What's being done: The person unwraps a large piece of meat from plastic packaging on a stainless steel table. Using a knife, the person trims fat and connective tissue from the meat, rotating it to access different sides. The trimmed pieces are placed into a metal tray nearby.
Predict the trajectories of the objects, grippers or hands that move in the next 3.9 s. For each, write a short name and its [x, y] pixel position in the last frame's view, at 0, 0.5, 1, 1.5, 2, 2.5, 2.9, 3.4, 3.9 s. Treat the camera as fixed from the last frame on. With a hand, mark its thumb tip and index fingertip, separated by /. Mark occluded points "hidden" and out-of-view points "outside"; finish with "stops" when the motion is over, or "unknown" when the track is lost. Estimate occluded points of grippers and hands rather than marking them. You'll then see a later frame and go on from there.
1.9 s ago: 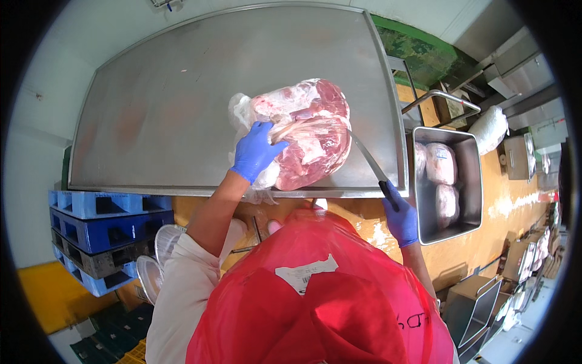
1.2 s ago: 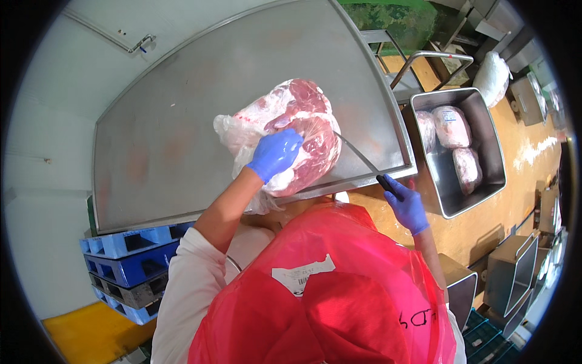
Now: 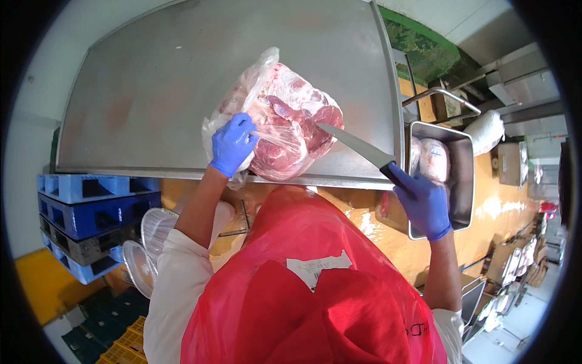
large piece of raw meat: [282, 123] [266, 118] [265, 112] [271, 101] [272, 102] [273, 102] stops
black-handled knife: [373, 155] [350, 124] [346, 119] [338, 141] [345, 100] [324, 68] [341, 93] [337, 116] [348, 100]
clear plastic meat wrapping: [229, 114] [209, 116] [208, 118] [213, 98] [213, 98] [215, 93] [221, 84] [230, 83] [241, 74]
left hand: [254, 134]/[253, 130] [243, 108]/[238, 109] [246, 110]/[242, 112] [241, 102]/[237, 103] [240, 102]/[236, 104] [234, 96]/[232, 89] [232, 91]/[232, 83] [222, 88]/[227, 85] [232, 63]/[234, 59]
right hand: [399, 190]/[394, 167] [391, 143]/[367, 121] [383, 135]/[362, 116] [355, 165]/[350, 144] [379, 125]/[368, 103] [359, 68]/[339, 61] [370, 107]/[353, 90] [356, 143]/[350, 121] [378, 129]/[366, 106]

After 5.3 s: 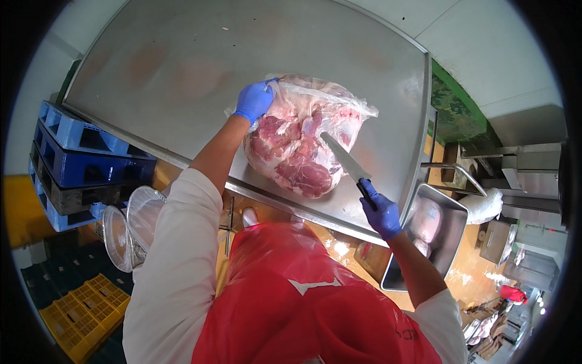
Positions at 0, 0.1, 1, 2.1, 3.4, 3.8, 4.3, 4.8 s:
large piece of raw meat: [303, 136] [300, 137] [306, 141] [307, 137] [313, 143] [316, 147] stops
black-handled knife: [354, 169] [354, 177] [362, 164] [371, 194] [354, 211] [355, 180] [343, 185] [368, 194]
clear plastic meat wrapping: [284, 89] [280, 92] [295, 94] [274, 98] [262, 143] [261, 158] [266, 166] [264, 164]
left hand: [272, 87]/[276, 83] [267, 88]/[271, 83] [281, 83]/[283, 76] [259, 113]/[256, 98] [322, 127]/[308, 125] [324, 126]/[311, 126] [326, 124]/[314, 128] [321, 133]/[308, 126]
right hand: [363, 201]/[364, 181] [362, 211]/[366, 189] [378, 195]/[371, 171] [384, 233]/[382, 209] [354, 246]/[360, 226] [367, 209]/[364, 193] [340, 216]/[350, 198] [376, 231]/[379, 209]

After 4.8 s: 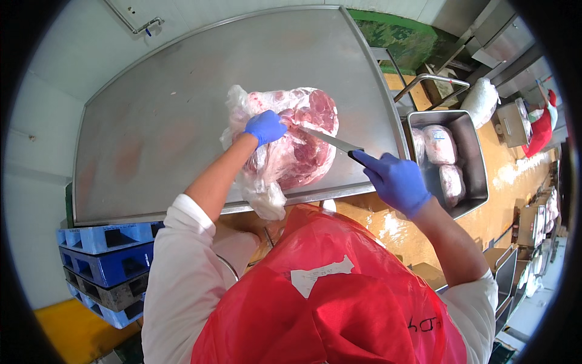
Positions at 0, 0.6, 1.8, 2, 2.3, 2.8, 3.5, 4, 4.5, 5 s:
black-handled knife: [341, 145] [332, 138] [332, 146] [314, 136] [309, 92] [331, 135] [331, 135] [330, 135] [329, 147] [324, 117]
clear plastic meat wrapping: [257, 177] [268, 185] [258, 187] [258, 188] [261, 188] [262, 188] [260, 186] [270, 188] [263, 189] [271, 188]
left hand: [286, 126]/[275, 128] [293, 126]/[287, 131] [284, 124]/[278, 127] [281, 124]/[280, 128] [288, 128]/[283, 135] [285, 124]/[281, 131] [276, 118]/[272, 126] [283, 119]/[279, 127] [274, 117]/[271, 127] [278, 117]/[276, 126]
right hand: [370, 171]/[358, 151] [349, 161]/[341, 145] [361, 178]/[347, 153] [340, 167]/[330, 151] [318, 75]/[320, 73] [352, 157]/[348, 137] [354, 151]/[351, 142] [347, 155]/[345, 136] [346, 171]/[349, 147] [351, 124]/[345, 121]

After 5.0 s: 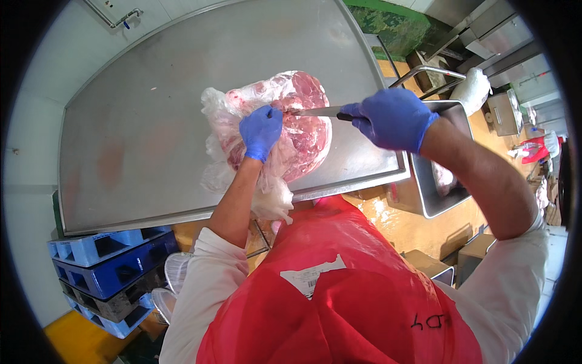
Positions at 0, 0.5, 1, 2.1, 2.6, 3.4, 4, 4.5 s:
large piece of raw meat: [279, 124] [279, 123] [278, 125] [278, 133] [279, 138] [278, 137] [277, 140] [281, 137]
black-handled knife: [330, 112] [330, 131] [332, 139] [349, 169] [344, 117] [352, 129] [356, 145] [341, 129]
clear plastic meat wrapping: [268, 187] [269, 187] [262, 188] [253, 192] [225, 175] [219, 155] [215, 163] [223, 170]
left hand: [274, 109]/[271, 119] [275, 114]/[271, 123] [269, 109]/[266, 120] [272, 130]/[265, 131] [276, 153]/[271, 144] [262, 141]/[268, 132] [259, 137]/[248, 119] [262, 130]/[228, 124]
right hand: [360, 120]/[352, 116] [349, 156]/[345, 133] [358, 167]/[350, 142] [371, 195]/[366, 169] [382, 133]/[365, 113] [385, 137]/[365, 121] [389, 167]/[375, 144] [383, 136]/[361, 117]

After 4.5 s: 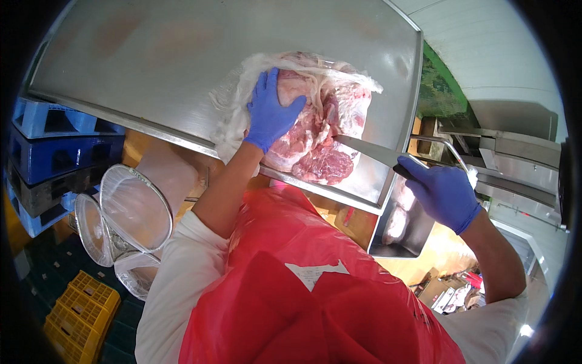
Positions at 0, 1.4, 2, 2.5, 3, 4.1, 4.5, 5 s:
large piece of raw meat: [314, 118] [312, 118] [312, 114] [307, 118] [307, 112] [298, 110] [290, 111] [290, 114]
black-handled knife: [385, 157] [367, 186] [358, 176] [340, 180] [355, 200] [362, 205] [373, 171] [386, 167]
clear plastic meat wrapping: [236, 109] [235, 109] [229, 114] [232, 105] [234, 129] [224, 123] [221, 123] [229, 124]
left hand: [302, 99]/[274, 70] [289, 111]/[270, 80] [289, 101]/[267, 77] [258, 126]/[246, 110] [293, 164]/[294, 164] [276, 154]/[279, 153] [269, 170]/[268, 162] [268, 167]/[268, 162]
right hand: [414, 187]/[407, 160] [386, 221]/[385, 198] [375, 207]/[370, 185] [340, 209]/[349, 190] [359, 228]/[369, 212] [352, 228]/[363, 218] [358, 190]/[369, 180] [331, 126]/[328, 125]

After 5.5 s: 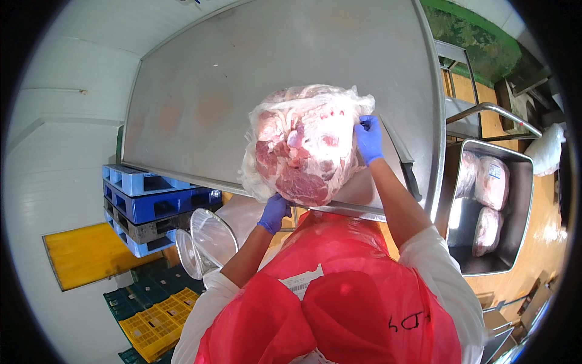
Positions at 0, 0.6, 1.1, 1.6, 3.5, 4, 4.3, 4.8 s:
large piece of raw meat: [306, 144] [311, 144] [310, 144] [315, 140] [309, 148] [268, 100] [286, 89] [311, 95]
clear plastic meat wrapping: [252, 168] [248, 154] [246, 145] [250, 150] [267, 107] [273, 125] [302, 85] [335, 122]
left hand: [288, 195]/[293, 194] [270, 168]/[276, 174] [265, 171]/[263, 164] [279, 180]/[280, 173] [280, 180]/[295, 168] [233, 147]/[248, 136] [293, 111]/[259, 85] [303, 119]/[303, 112]
right hand: [356, 123]/[359, 120] [381, 139]/[383, 133] [341, 114]/[341, 98] [357, 96]/[359, 87] [361, 159]/[358, 154] [250, 68]/[241, 68] [313, 37]/[304, 40] [366, 91]/[359, 82]

